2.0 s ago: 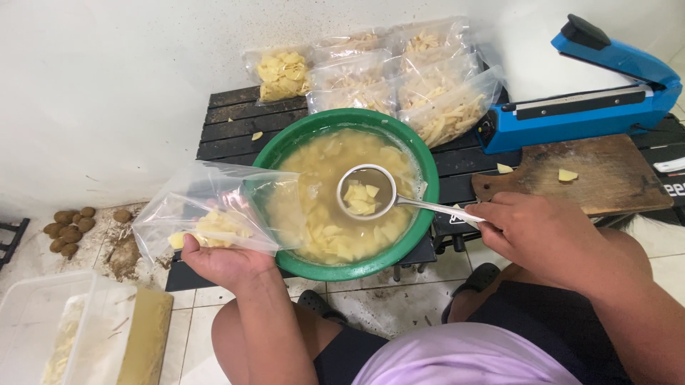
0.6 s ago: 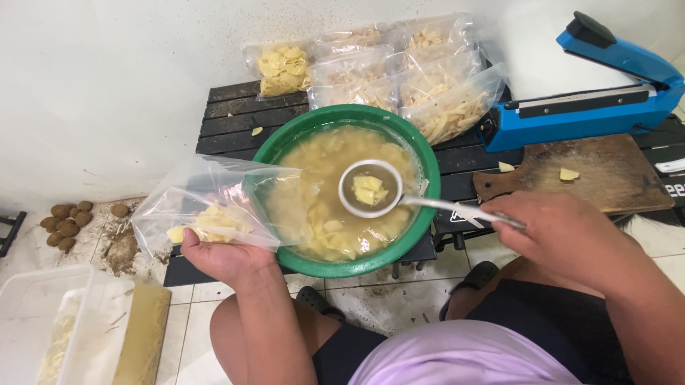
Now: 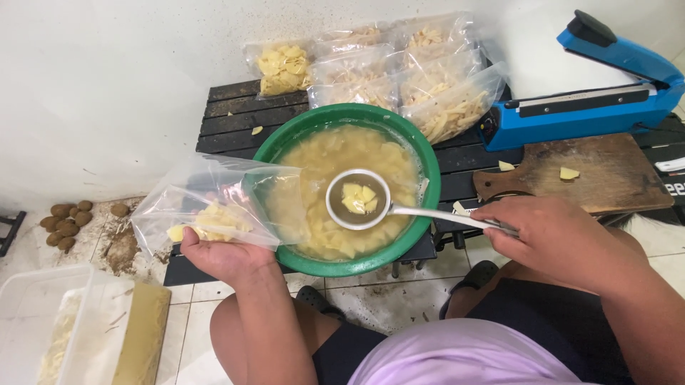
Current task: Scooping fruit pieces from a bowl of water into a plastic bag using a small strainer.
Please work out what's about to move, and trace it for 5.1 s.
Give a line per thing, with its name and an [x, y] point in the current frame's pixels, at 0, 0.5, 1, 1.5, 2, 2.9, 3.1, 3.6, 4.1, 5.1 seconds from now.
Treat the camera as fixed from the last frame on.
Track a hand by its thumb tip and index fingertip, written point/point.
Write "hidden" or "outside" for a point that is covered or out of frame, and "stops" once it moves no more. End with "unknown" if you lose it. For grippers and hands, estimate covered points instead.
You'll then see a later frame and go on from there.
small metal strainer: [369, 202] [361, 199] [366, 192] [363, 191] [365, 189] [361, 198] [360, 196] [359, 196] [360, 202] [363, 188]
right hand: [491, 234]/[479, 214] [477, 242]/[458, 222] [478, 238]/[465, 216] [466, 244]/[456, 214] [469, 239]/[455, 214] [469, 241]/[453, 219] [467, 242]/[450, 218] [466, 242]/[454, 217] [456, 249]/[443, 217] [474, 235]/[456, 211]

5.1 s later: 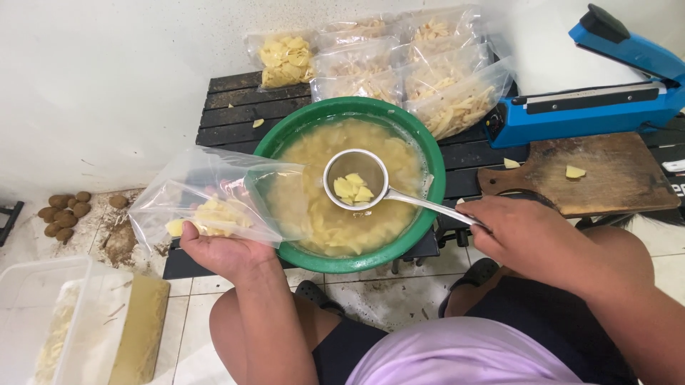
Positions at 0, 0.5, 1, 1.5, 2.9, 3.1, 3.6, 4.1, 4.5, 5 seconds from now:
small metal strainer: [366, 183] [367, 184] [369, 181] [366, 132] [372, 155] [371, 140] [368, 133] [367, 127] [370, 161] [379, 138]
scoop of yellow slices: [352, 188] [356, 184] [358, 184] [349, 122] [359, 149] [352, 110] [353, 104] [353, 127] [358, 160] [370, 134]
right hand: [478, 232]/[460, 207] [473, 234]/[453, 211] [481, 225]/[461, 200] [482, 190]/[459, 166] [477, 204]/[454, 184] [477, 197]/[459, 177] [477, 198]/[462, 173] [474, 199]/[459, 174] [469, 210]/[449, 193] [472, 200]/[455, 182]

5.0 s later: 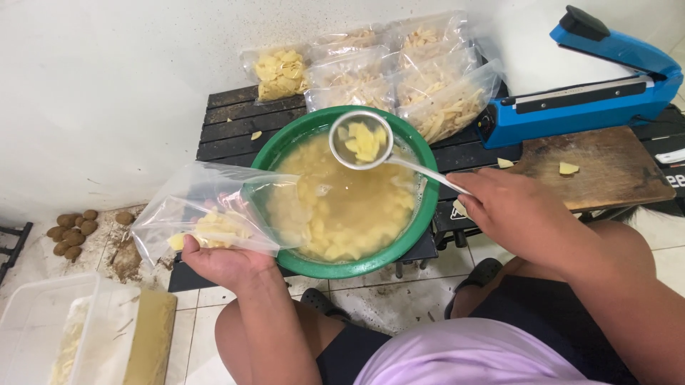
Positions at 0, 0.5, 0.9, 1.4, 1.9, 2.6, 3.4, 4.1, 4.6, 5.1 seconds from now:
small metal strainer: [371, 145] [365, 162] [361, 153] [365, 164] [360, 154] [367, 167] [359, 155] [361, 162] [350, 122] [342, 93]
scoop of yellow slices: [363, 141] [357, 162] [349, 157] [354, 167] [350, 159] [355, 171] [345, 152] [354, 162] [325, 96] [321, 58]
right hand: [465, 201]/[448, 184] [464, 209]/[439, 188] [454, 206]/[437, 184] [459, 207]/[438, 188] [460, 197]/[438, 184] [467, 208]/[448, 191] [457, 197]/[434, 188] [460, 203]/[440, 198] [454, 181]/[432, 161] [459, 171]/[438, 140]

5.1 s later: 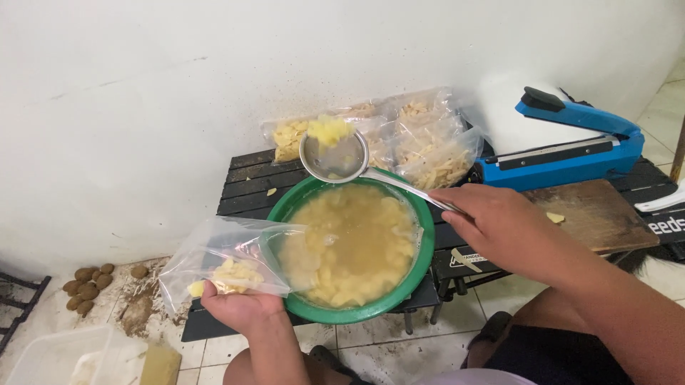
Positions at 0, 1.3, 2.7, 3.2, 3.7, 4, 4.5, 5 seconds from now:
small metal strainer: [346, 156] [369, 206] [297, 238] [408, 198] [417, 220] [411, 220] [406, 204] [408, 182]
clear plastic bag partly filled with yellow slices: [230, 262] [234, 260] [248, 255] [232, 258] stops
scoop of yellow slices: [329, 130] [364, 202] hidden hidden hidden hidden hidden hidden
left hand: [210, 280]/[209, 255] [213, 279]/[215, 254] [207, 280]/[218, 253] [194, 294]/[204, 266] stops
right hand: [447, 217]/[428, 192] [456, 243]/[431, 234] [430, 251]/[401, 246] [577, 177]/[526, 172] [543, 168]/[515, 176] [511, 180]/[513, 188] [507, 170]/[513, 189] [516, 147]/[515, 172]

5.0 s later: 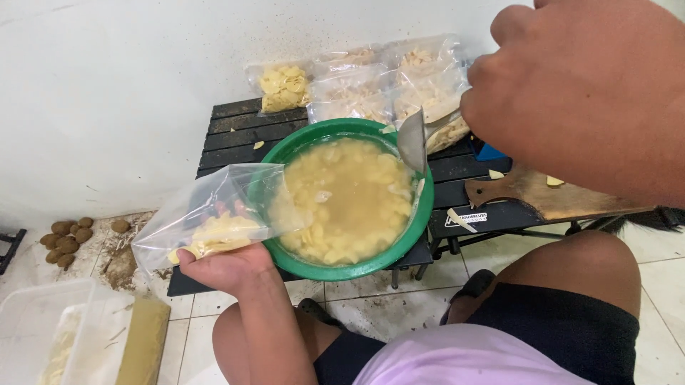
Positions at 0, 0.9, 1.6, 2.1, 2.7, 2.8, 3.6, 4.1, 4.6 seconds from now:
small metal strainer: [417, 138] [414, 125] [370, 176] [368, 202] [374, 195] [373, 190] [384, 183] [373, 190] [359, 152]
right hand: [549, 101]/[545, 130] [571, 86]/[545, 89] [483, 188]/[460, 185] [457, 198]/[448, 199] [469, 188]/[462, 193] [467, 189]/[461, 192] [480, 180]/[476, 181] [472, 189]/[466, 190] [459, 191]/[449, 172]

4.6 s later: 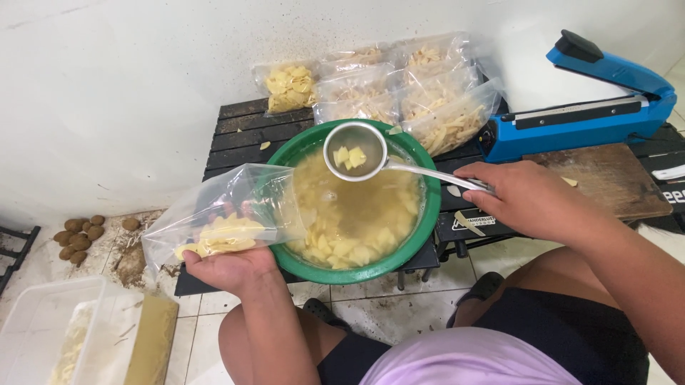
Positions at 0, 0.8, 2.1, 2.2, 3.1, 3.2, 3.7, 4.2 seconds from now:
small metal strainer: [365, 155] [368, 138] [367, 213] [364, 219] [365, 208] [369, 195] [370, 181] [367, 181]
right hand: [466, 195]/[456, 175] [456, 170]/[449, 155] [471, 220]/[451, 213] [471, 223]/[448, 221] [474, 219]/[459, 209] [477, 212]/[461, 202] [479, 203]/[466, 191] [471, 208]/[461, 194]

